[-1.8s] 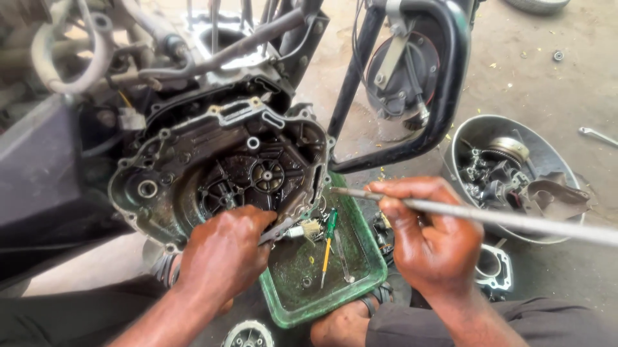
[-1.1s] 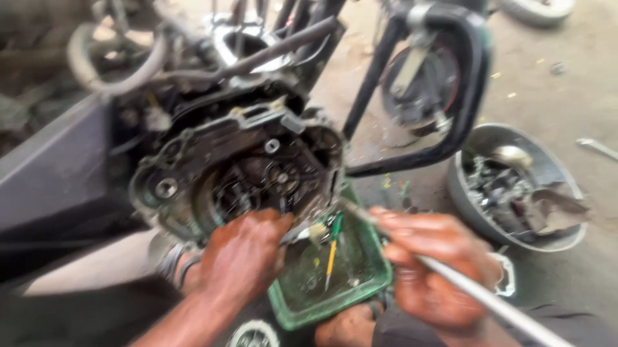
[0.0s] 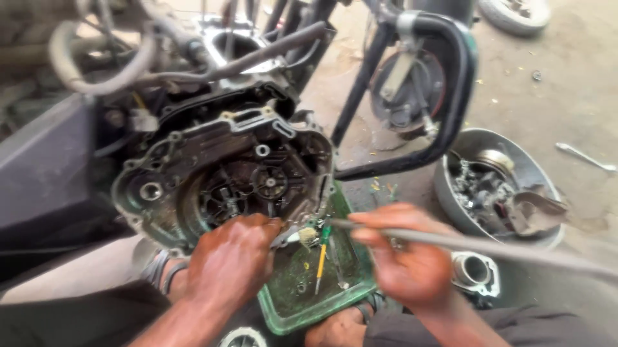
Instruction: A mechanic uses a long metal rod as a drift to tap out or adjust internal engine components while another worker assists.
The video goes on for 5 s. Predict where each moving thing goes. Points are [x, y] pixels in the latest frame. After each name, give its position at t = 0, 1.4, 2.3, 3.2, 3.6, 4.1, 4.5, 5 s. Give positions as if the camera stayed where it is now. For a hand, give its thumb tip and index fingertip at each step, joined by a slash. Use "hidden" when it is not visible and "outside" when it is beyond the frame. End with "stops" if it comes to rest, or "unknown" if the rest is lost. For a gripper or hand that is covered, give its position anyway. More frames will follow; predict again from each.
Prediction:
long metal rod: [464, 244] [442, 220] [469, 247] [471, 239] [459, 205] [463, 203] [465, 211] [465, 211]
left hand: [262, 245]/[281, 220] [260, 245]/[270, 229] [266, 252]/[287, 220] [265, 253]/[284, 224] [266, 247]/[285, 221] stops
right hand: [353, 230]/[366, 225] [374, 205]/[376, 202] [404, 216]/[408, 211] [396, 219]/[402, 210] [371, 210]/[375, 207] [400, 192]/[403, 189] [394, 202]/[399, 198] [392, 202]/[398, 198]

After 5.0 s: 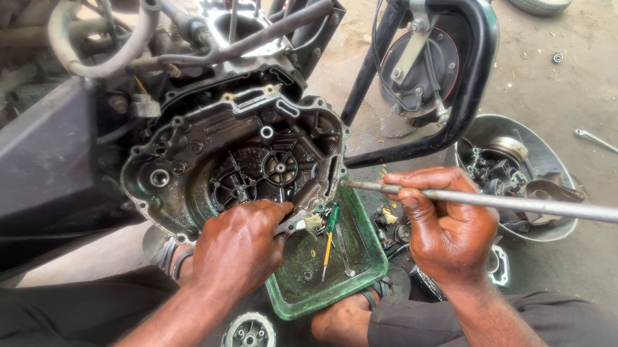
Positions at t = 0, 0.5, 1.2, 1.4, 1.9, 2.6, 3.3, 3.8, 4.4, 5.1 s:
long metal rod: [481, 200] [483, 244] [463, 271] [440, 290] [417, 305] [481, 275] [484, 234] [468, 276] [467, 276] [461, 205]
right hand: [403, 189]/[409, 185] [400, 207]/[402, 198] [352, 234]/[376, 214] [370, 237]/[389, 223] [335, 259]/[345, 250] [364, 227]/[371, 220] [392, 204]/[395, 203] [366, 230]/[373, 221] [376, 230]/[380, 226] [357, 209]/[362, 204]

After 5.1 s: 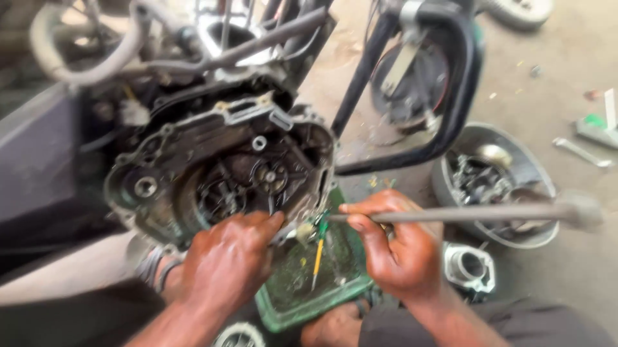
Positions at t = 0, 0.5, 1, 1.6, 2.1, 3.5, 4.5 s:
long metal rod: [459, 214] [471, 210] [468, 211] [473, 233] [373, 291] [403, 285] [482, 249]
metal engine clutch cover: [224, 179] [233, 177] [232, 176] [231, 174] [233, 178] stops
right hand: [356, 217]/[361, 212] [407, 201]/[398, 198] [411, 199]/[406, 195] [414, 205]/[414, 197] [354, 252]/[352, 247] [349, 243]/[352, 237] [399, 226]/[399, 216]

